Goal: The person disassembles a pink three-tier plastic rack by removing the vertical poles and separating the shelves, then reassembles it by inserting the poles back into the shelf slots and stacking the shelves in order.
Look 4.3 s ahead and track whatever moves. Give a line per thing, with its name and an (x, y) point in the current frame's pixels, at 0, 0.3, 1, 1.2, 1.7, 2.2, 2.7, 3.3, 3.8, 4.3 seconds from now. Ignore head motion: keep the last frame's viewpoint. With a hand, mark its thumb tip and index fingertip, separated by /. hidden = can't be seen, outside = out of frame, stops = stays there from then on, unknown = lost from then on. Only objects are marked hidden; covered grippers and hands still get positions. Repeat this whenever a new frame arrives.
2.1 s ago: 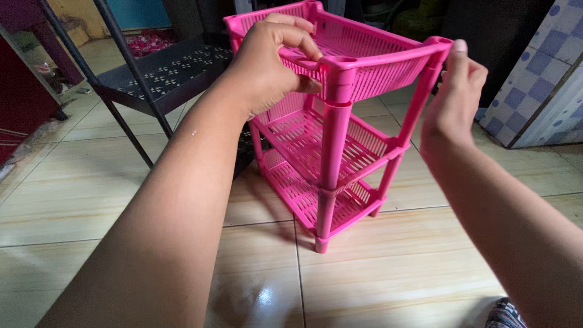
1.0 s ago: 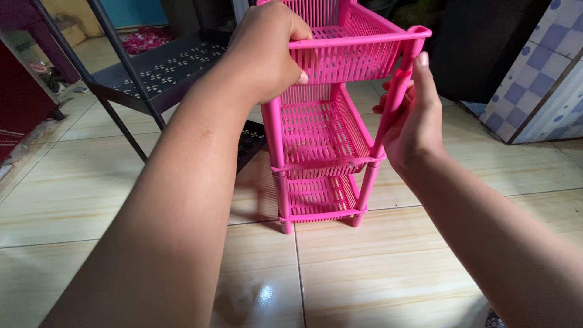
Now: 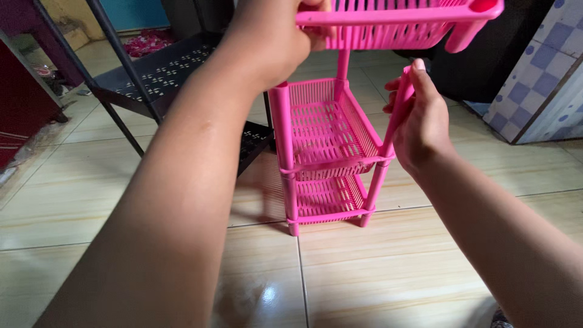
pink plastic basket shelf: (383, 18) (374, 19) (295, 54) (295, 82) (291, 155) (294, 183) (295, 190) (286, 180) stops
pink tiered plastic rack: (330, 155) (330, 156) (397, 140) (407, 142) (401, 143) (407, 140) (407, 141) (408, 141) (406, 141) (390, 147)
pink plastic pole: (283, 128) (283, 128) (283, 128) (283, 128) (283, 128) (391, 98) (392, 98) (393, 97) (381, 97) (351, 98)
left hand: (324, 36)/(329, 20) (333, 40)/(326, 10) (265, 113)/(262, 103) (264, 145)/(263, 134) (270, 201)/(270, 189) (274, 225)/(281, 218) (294, 243)/(293, 228) (184, 146)/(155, 142) (361, 108)/(347, 96) (346, 117)/(324, 109)
right hand: (420, 63)/(398, 79) (387, 97)/(392, 87) (477, 103)/(494, 75) (507, 102)/(541, 79) (406, 63)/(431, 57) (376, 133)/(391, 115) (379, 132)/(391, 116) (377, 131)/(390, 116) (370, 135)/(373, 122) (343, 151)/(354, 126)

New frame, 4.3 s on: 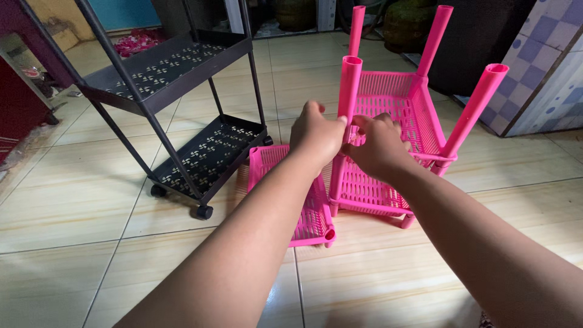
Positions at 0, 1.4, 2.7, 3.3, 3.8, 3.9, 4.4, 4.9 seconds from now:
pink tiered plastic rack: (390, 148) (396, 145) (394, 144) (397, 142) (407, 103) (408, 111) (403, 106) (388, 98)
pink plastic pole: (348, 100) (356, 102) (356, 100) (366, 101) (386, 113) (382, 124) (379, 146) (386, 188)
left hand: (343, 117)/(320, 108) (343, 147)/(344, 133) (347, 145)/(341, 130) (350, 140)/(340, 118) (356, 144)/(350, 144) (353, 150)/(357, 155) (373, 130)/(377, 164) (375, 171)/(383, 186)
right hand: (341, 151)/(352, 125) (345, 124)/(342, 129) (353, 159)/(351, 148) (353, 158)/(358, 145) (363, 152)/(359, 134) (362, 160)/(360, 146) (365, 173)/(361, 158) (366, 167)/(365, 180)

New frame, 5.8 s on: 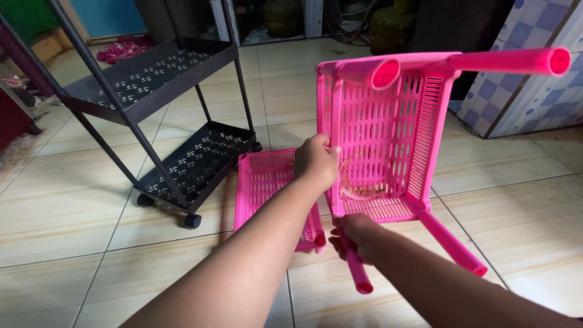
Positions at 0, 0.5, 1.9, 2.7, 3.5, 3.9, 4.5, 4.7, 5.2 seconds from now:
pink plastic basket shelf: (271, 187) (271, 187) (271, 187) (271, 187) (271, 187) (271, 187) (271, 187) (281, 198) (287, 197)
pink tiered plastic rack: (383, 137) (382, 139) (381, 141) (404, 138) (378, 113) stops
pink plastic pole: (353, 258) (356, 267) (358, 265) (383, 198) (386, 143) (371, 161) (277, 225) (301, 218) (301, 218)
pink plastic pole: (364, 73) (364, 73) (364, 73) (364, 73) (364, 73) (364, 73) (364, 73) (364, 73) (348, 111)
left hand: (337, 149)/(328, 147) (335, 151)/(329, 153) (334, 160)/(328, 157) (338, 163)/(335, 159) (341, 173)/(340, 173) (366, 182)/(364, 197) (285, 211)/(272, 200) (267, 207)/(235, 190) (283, 189)/(279, 193)
right hand: (334, 217)/(334, 232) (333, 218)/(339, 237) (338, 216)/(341, 238) (386, 163)/(364, 161) (356, 113)/(344, 127) (370, 127)/(363, 132) (351, 160)/(340, 172) (361, 146)/(336, 164) (359, 105)/(343, 116)

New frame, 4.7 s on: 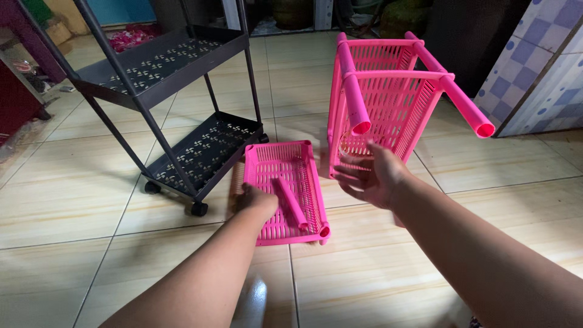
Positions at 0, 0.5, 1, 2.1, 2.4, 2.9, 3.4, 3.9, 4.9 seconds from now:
pink plastic basket shelf: (285, 190) (292, 188) (324, 190) stops
pink plastic pole: (356, 105) (357, 103) (360, 121) (366, 133) (359, 126) (362, 125) (364, 123) (364, 125) (367, 132)
left hand: (271, 198)/(240, 181) (288, 181)/(284, 185) (343, 84)/(337, 82) (349, 88)/(351, 99) (347, 89)/(346, 68) (342, 94)/(351, 70) (343, 96)/(351, 73) (343, 99)/(350, 74) (351, 77)/(355, 86)
right hand: (368, 141)/(342, 158) (368, 97)/(351, 109) (363, 110)/(348, 131) (350, 88)/(348, 105) (348, 85)/(341, 97) (343, 83)/(346, 98) (343, 80)/(347, 97) (345, 78)/(343, 98) (349, 90)/(358, 100)

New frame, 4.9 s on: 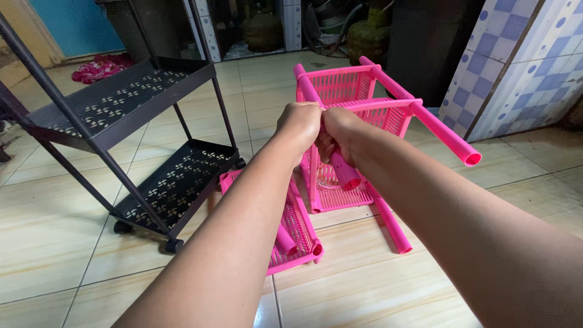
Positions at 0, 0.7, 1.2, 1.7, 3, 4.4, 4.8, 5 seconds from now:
pink tiered plastic rack: (353, 134) (363, 124) (404, 131) (331, 138) (340, 143) (341, 145) (340, 140) (339, 140)
pink plastic pole: (338, 157) (343, 153) (348, 185) (329, 165) (334, 166) (341, 190) (341, 187) (340, 185)
left hand: (316, 107)/(321, 114) (342, 112)/(336, 110) (354, 80)/(341, 91) (280, 105)/(286, 113) (300, 145)/(304, 138) (297, 103)/(293, 112) (304, 114)/(304, 121) (306, 113)/(307, 123)
right hand: (316, 118)/(326, 127) (330, 121)/(325, 121) (328, 154)/(328, 166) (306, 128)/(290, 142) (321, 108)/(309, 132) (311, 130)/(299, 153) (311, 125)/(308, 146) (309, 124)/(310, 146)

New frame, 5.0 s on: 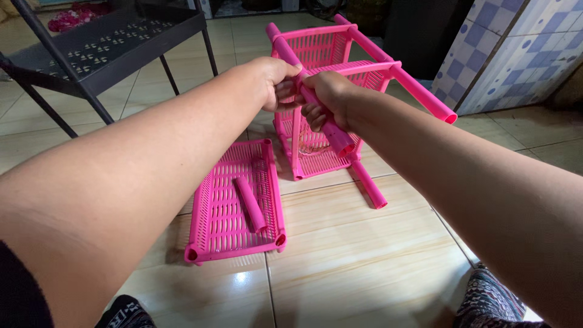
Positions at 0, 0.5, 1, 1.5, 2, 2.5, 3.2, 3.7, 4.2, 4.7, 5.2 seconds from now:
pink tiered plastic rack: (332, 96) (333, 99) (332, 100) (329, 99) (329, 99) (350, 86) (344, 118) stops
pink plastic pole: (325, 119) (329, 125) (322, 143) (256, 191) (238, 210) stops
left hand: (300, 66)/(300, 77) (300, 66)/(299, 74) (298, 66)/(302, 75) (300, 66)/(300, 71) (297, 64)/(299, 71) (294, 99)/(299, 100) (298, 114)/(296, 118) (305, 137)/(301, 142) stops
right hand: (303, 77)/(302, 100) (305, 75)/(308, 106) (335, 101)/(320, 118) (283, 192)/(280, 197) (439, 75)/(397, 84) (410, 42)/(391, 51) (315, 142)/(312, 153) (310, 148)/(305, 165) (304, 144)/(303, 162) (305, 143)/(304, 161) (304, 136)/(313, 163)

